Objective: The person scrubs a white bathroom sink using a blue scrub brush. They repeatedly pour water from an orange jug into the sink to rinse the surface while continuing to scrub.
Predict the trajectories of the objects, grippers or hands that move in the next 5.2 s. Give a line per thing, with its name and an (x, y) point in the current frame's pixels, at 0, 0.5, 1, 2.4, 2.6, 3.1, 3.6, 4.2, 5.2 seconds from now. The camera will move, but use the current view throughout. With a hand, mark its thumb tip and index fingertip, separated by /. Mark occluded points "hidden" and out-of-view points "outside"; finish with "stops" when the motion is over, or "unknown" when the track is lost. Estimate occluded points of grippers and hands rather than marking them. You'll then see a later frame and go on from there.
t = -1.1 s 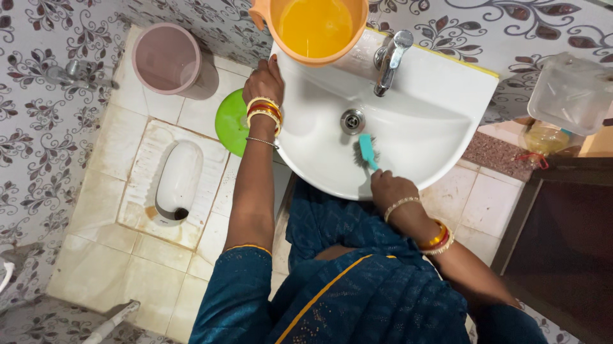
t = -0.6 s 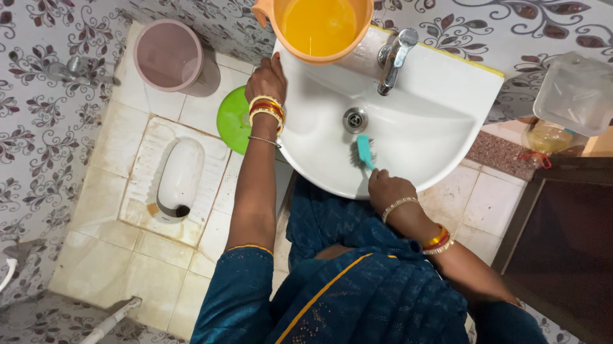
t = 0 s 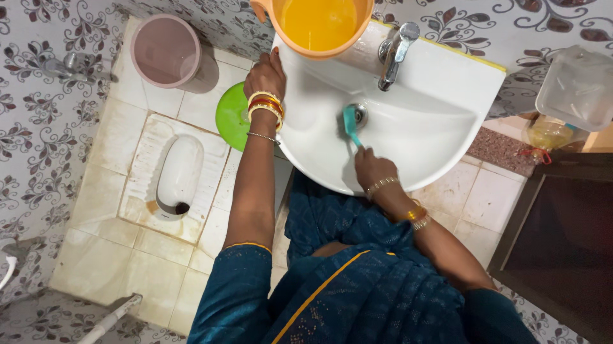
blue scrub brush: (352, 129) (354, 118) (316, 99) (336, 157) (307, 104) (307, 115) (322, 152) (360, 159) (389, 111)
right hand: (363, 163)/(363, 151) (361, 155)/(362, 140) (341, 139)/(337, 127) (379, 176)/(362, 165) (332, 132)/(326, 116) (333, 146)/(327, 128) (363, 174)/(346, 158) (386, 182)/(378, 172) (424, 132)/(413, 116)

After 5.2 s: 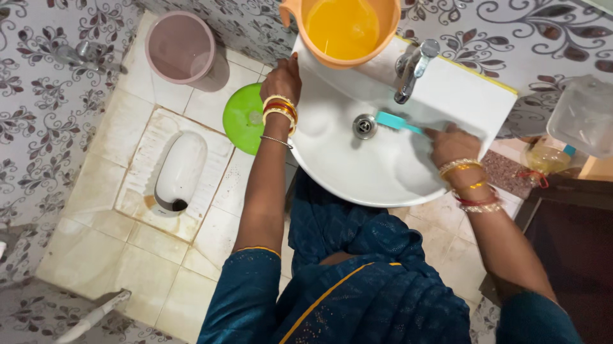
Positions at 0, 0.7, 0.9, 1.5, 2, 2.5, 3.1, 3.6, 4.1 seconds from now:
blue scrub brush: (400, 123) (374, 125) (320, 102) (316, 126) (325, 144) (331, 145) (395, 161) (368, 157) (352, 129)
left hand: (294, 54)/(290, 70) (293, 55)/(288, 69) (292, 54)/(288, 68) (290, 54)/(288, 65) (292, 53)/(290, 66) (293, 53)/(290, 67) (292, 54)/(290, 68) (293, 54)/(290, 67) (336, 95)/(324, 91)
right hand: (434, 147)/(424, 130) (396, 152)/(392, 137) (338, 136)/(338, 122) (332, 155)/(334, 152) (345, 167)/(355, 177) (348, 172)/(357, 178) (406, 188)/(422, 188) (388, 182)/(395, 182) (362, 154)/(372, 167)

